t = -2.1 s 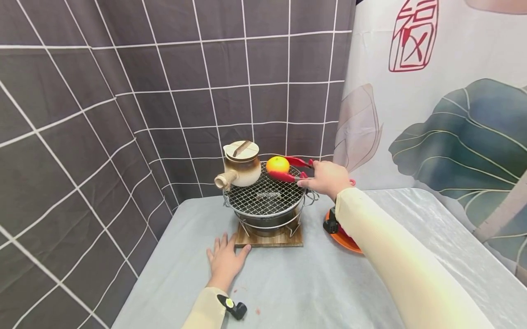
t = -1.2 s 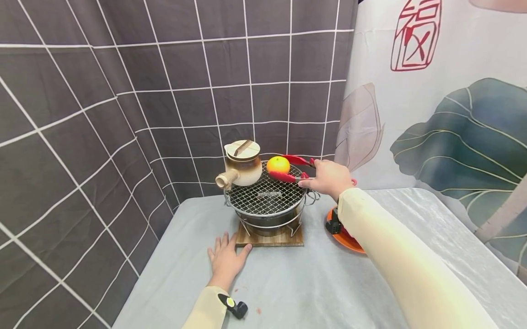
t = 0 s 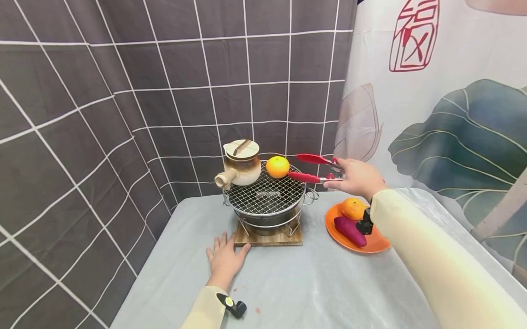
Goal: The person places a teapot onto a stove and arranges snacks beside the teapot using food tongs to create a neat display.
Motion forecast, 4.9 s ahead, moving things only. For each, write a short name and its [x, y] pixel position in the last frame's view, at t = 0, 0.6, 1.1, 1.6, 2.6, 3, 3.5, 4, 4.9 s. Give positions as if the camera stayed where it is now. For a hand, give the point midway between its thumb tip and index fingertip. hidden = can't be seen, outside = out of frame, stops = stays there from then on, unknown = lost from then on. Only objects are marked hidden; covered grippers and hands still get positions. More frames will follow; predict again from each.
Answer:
red food tongs: [329, 170] [353, 178] [367, 184] [376, 196] [386, 216] [385, 217] [383, 218] [383, 219] [384, 214]
right hand: [333, 172] [358, 182] [372, 192] [382, 202] [394, 219] [393, 222] [391, 225] [392, 227] [394, 221]

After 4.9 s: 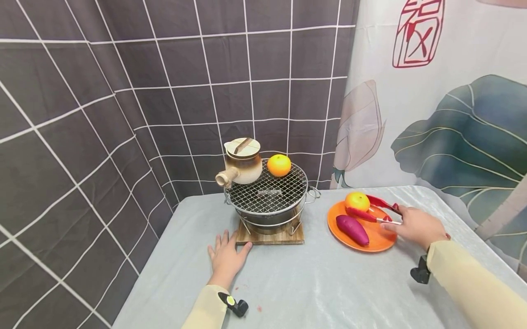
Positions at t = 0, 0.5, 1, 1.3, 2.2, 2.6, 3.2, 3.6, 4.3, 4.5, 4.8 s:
red food tongs: [387, 213] [389, 207] [388, 201] [384, 193] [376, 181] [371, 178] [356, 177] [343, 179] [328, 183] [325, 184] [323, 186]
orange: [357, 203] [358, 197] [356, 191] [351, 185] [342, 175] [337, 173] [321, 174] [307, 176] [292, 182] [290, 184] [288, 187]
right hand: [397, 220] [398, 213] [395, 205] [391, 198] [383, 187] [378, 184] [361, 182] [348, 182] [334, 184] [332, 186] [330, 189]

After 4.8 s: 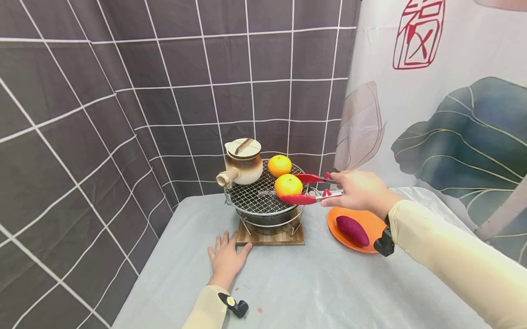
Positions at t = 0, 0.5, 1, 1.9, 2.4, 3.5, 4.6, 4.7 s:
red food tongs: [324, 186] [323, 187] [325, 187] [330, 186] [340, 185] [376, 208] [388, 230] [389, 230]

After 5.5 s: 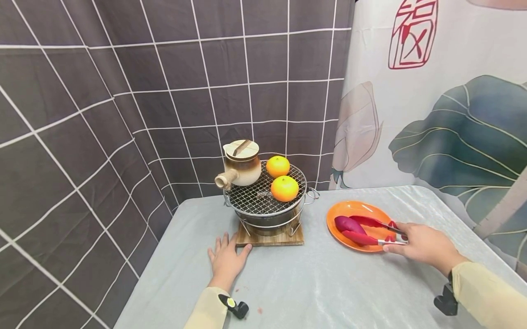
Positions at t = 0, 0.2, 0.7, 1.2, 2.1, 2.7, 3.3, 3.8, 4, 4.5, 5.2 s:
red food tongs: [387, 232] [387, 232] [387, 232] [388, 229] [388, 211] [385, 200] [376, 188] [365, 179] [360, 176] [347, 169] [321, 167]
purple sweet potato: [351, 228] [350, 228] [350, 229] [350, 224] [348, 208] [345, 196] [335, 185] [325, 178] [321, 175] [306, 168] [280, 169]
right hand: [396, 238] [396, 238] [396, 239] [396, 235] [395, 217] [392, 204] [383, 190] [373, 182] [368, 178] [354, 170] [327, 169]

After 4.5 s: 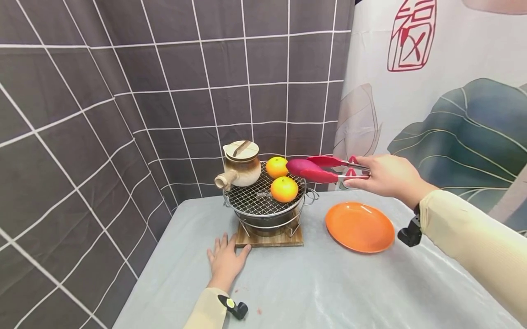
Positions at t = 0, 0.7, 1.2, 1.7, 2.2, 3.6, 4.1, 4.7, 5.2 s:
red food tongs: [346, 170] [321, 168] [300, 176] [289, 182] [286, 187] [283, 188] [285, 184] [300, 167] [320, 162]
purple sweet potato: [306, 169] [279, 170] [259, 179] [251, 188] [250, 192] [252, 196] stops
right hand: [353, 171] [327, 170] [306, 177] [295, 184] [291, 189] [289, 190] [292, 186] [306, 170] [325, 166]

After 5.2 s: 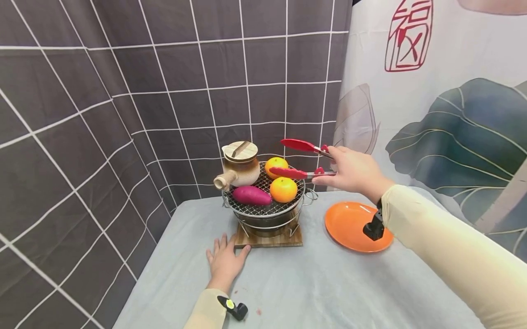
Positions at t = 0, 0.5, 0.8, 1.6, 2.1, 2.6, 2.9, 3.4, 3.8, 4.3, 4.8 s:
red food tongs: [319, 162] [338, 159] [354, 161] [396, 177] [408, 191] [418, 204] [424, 213] [429, 220] [429, 223] stops
right hand: [323, 166] [342, 167] [357, 170] [403, 188] [413, 202] [422, 218] [428, 226] [434, 232] stops

